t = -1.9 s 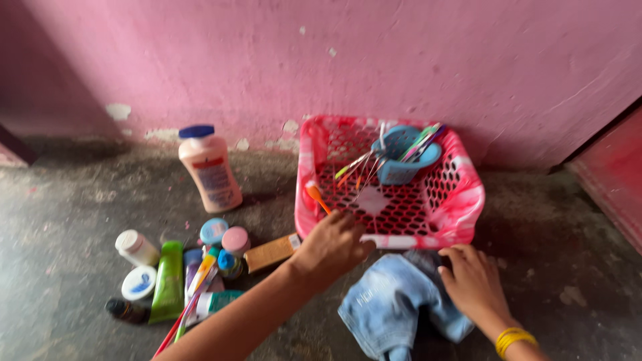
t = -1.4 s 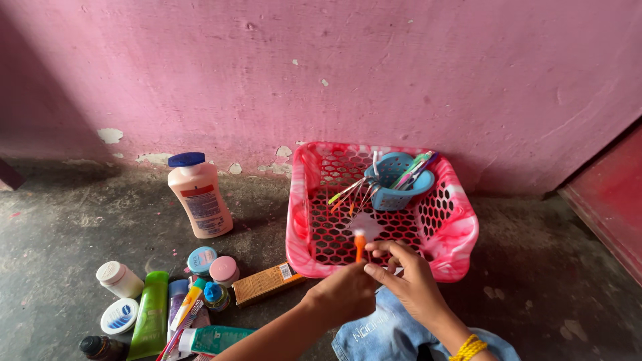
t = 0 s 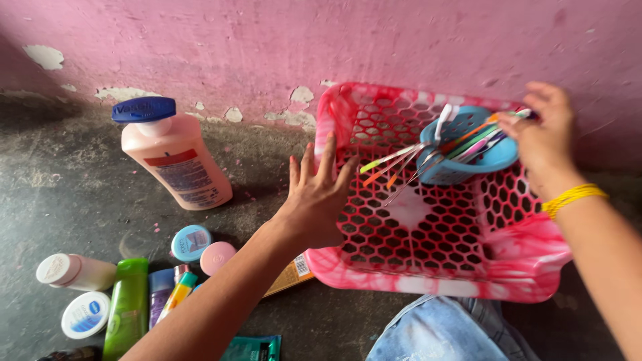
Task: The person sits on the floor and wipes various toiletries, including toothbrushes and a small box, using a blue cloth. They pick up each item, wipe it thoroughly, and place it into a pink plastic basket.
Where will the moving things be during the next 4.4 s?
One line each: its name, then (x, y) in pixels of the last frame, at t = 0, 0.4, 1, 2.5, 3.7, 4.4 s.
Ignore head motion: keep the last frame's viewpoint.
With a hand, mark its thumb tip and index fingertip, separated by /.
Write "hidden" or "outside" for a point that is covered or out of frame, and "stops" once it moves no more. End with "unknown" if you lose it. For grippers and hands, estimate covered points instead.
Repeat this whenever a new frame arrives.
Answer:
purple and green toothbrush: outside outside outside (325, 353) outside outside
blue denim cloth: (446, 334) (446, 334) (446, 334) (446, 334) (433, 354) (433, 356)
left hand: (332, 233)/(354, 151) (344, 236)/(349, 153) (162, 324)/(149, 331) (345, 299)/(333, 284) (425, 302)/(459, 232) (417, 292)/(430, 264)
right hand: (512, 119)/(530, 87) (467, 166)/(458, 146) outside outside/(539, 337) (560, 330)/(540, 318) (562, 315)/(549, 313)

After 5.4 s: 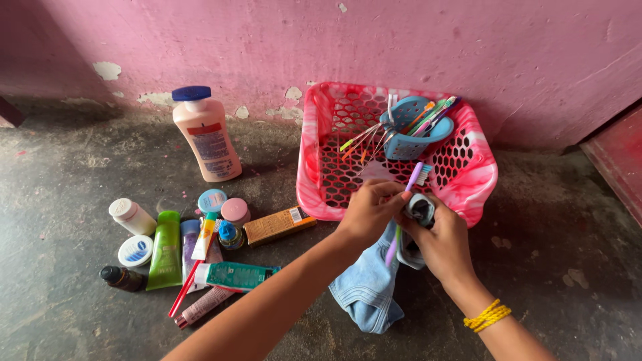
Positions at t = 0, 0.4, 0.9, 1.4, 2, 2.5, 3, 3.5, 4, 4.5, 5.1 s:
purple and green toothbrush: (402, 214) (355, 198) (376, 219) (373, 217) (381, 184) (377, 180) (390, 188) (386, 183) (374, 181) (412, 165) (377, 178)
blue denim cloth: (379, 266) (398, 251) (398, 247) (414, 246) (409, 240) (398, 245) (401, 256) (396, 261) (398, 268) (409, 263) (431, 258)
left hand: (409, 191)/(412, 195) (384, 175)/(382, 168) (414, 216)/(399, 213) (379, 178)/(391, 191) (382, 157)/(401, 164) (377, 157)/(397, 154) (385, 161)/(408, 176) (384, 157)/(391, 181) (363, 146)/(374, 166) (419, 169)/(420, 181) (377, 188)/(386, 186)
right hand: (398, 214)/(405, 204) (455, 209)/(447, 203) (467, 204)/(493, 182) (478, 218)/(476, 217) (400, 212)/(394, 192) (383, 214)/(400, 169) (398, 210)/(405, 181) (394, 208)/(400, 187) (380, 225)/(400, 225) (415, 200)/(419, 196) (482, 201)/(477, 205)

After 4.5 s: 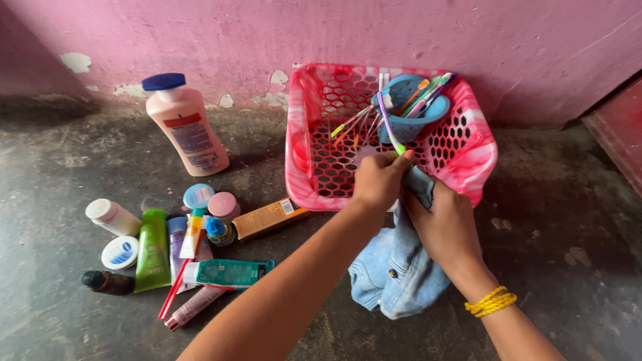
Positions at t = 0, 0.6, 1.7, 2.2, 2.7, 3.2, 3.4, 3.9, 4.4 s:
purple and green toothbrush: (402, 153) (366, 168) (419, 185) (422, 195) (407, 187) (401, 172) (405, 161) (370, 145) (379, 170)
blue denim cloth: (401, 256) (424, 249) (422, 257) (428, 256) (410, 256) (398, 269) (396, 272) (395, 269) (436, 258)
left hand: (409, 157)/(411, 169) (366, 178)/(376, 176) (411, 188)/(419, 201) (407, 201)/(405, 199) (396, 190)/(414, 190) (386, 173)/(406, 182) (385, 173)/(403, 180) (388, 165)/(399, 177) (399, 202)/(399, 196)
right hand: (405, 190)/(410, 185) (475, 188)/(470, 192) (459, 201)/(446, 158) (471, 193)/(493, 166) (421, 205)/(430, 192) (389, 212)/(390, 192) (389, 202)/(397, 197) (400, 210)/(404, 194) (467, 192)/(468, 190)

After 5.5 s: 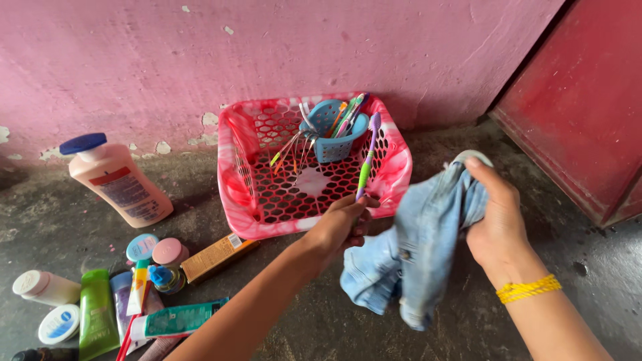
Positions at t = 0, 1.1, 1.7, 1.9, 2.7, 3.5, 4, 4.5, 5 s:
purple and green toothbrush: (364, 175) (347, 208) (350, 211) (345, 211) (351, 213) (355, 212) (349, 221) (352, 212) (346, 209)
blue denim cloth: (416, 243) (372, 266) (381, 250) (382, 253) (387, 252) (369, 265) (378, 258) (379, 257) (364, 264)
left hand: (365, 199)/(376, 208) (337, 220)/(338, 216) (340, 224)/(343, 220) (340, 223)/(343, 225) (341, 221)/(347, 233) (340, 225)/(340, 231) (336, 229)/(339, 237) (340, 224)/(339, 230) (335, 225)/(334, 225)
right hand: (471, 162)/(462, 161) (353, 216)/(350, 201) (381, 192)/(383, 178) (378, 204)/(375, 189) (385, 198)/(382, 183) (365, 226)/(361, 213) (395, 213)/(388, 178) (394, 218)/(392, 168) (357, 221)/(347, 199)

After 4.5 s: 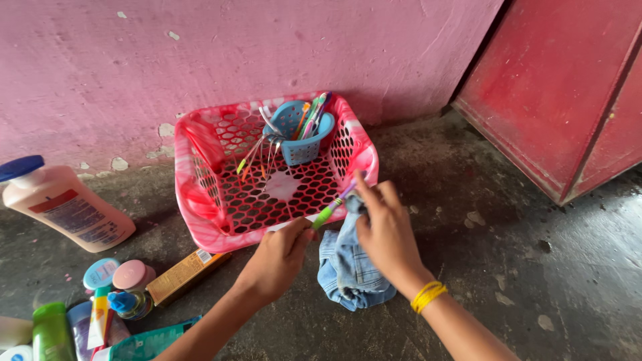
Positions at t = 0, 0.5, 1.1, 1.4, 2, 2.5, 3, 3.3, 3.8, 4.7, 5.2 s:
purple and green toothbrush: (322, 218) (316, 214) (316, 229) (313, 229) (318, 229) (305, 223) (318, 226) (300, 220) (308, 218) (326, 193) (327, 213)
blue denim cloth: (352, 261) (336, 270) (348, 263) (352, 258) (352, 258) (349, 264) (352, 258) (347, 261) (335, 280) (347, 265) (347, 270)
left hand: (310, 231)/(311, 236) (306, 232)/(306, 232) (305, 241)/(304, 239) (294, 244)/(291, 237) (310, 238)/(305, 232) (297, 232)/(294, 226) (307, 235)/(303, 227) (293, 230)/(290, 226) (303, 229)/(298, 222) (320, 215)/(315, 212) (320, 221)/(315, 234)
right hand: (365, 220)/(358, 170) (326, 227)/(314, 205) (353, 210)/(347, 192) (376, 206)/(377, 186) (367, 201)/(373, 180) (363, 207)/(360, 189) (378, 201)/(367, 170) (369, 205)/(366, 184) (327, 228)/(310, 207) (328, 212)/(325, 195) (323, 217)/(320, 215)

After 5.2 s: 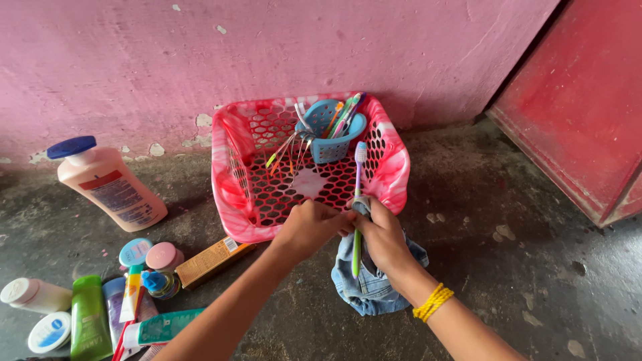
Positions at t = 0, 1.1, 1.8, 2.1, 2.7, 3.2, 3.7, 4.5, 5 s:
purple and green toothbrush: (357, 210) (299, 172) (374, 212) (362, 197) (374, 187) (356, 192) (365, 209) (305, 217) (123, 157)
blue denim cloth: (373, 268) (375, 270) (379, 265) (380, 261) (382, 254) (378, 265) (378, 268) (367, 281) (286, 290)
left hand: (349, 217)/(343, 230) (286, 150)/(293, 158) (368, 181)/(366, 195) (348, 159)/(347, 175) (367, 181)/(359, 184) (353, 181)/(343, 181) (356, 215)/(357, 202) (298, 205)/(289, 199) (109, 138)/(136, 154)
right hand: (352, 213)/(349, 211) (377, 246)/(378, 239) (361, 205)/(365, 211) (369, 212)/(368, 213) (383, 185)/(401, 172) (357, 198)/(355, 182) (364, 213)/(363, 198) (316, 227)/(315, 208) (246, 231)/(244, 211)

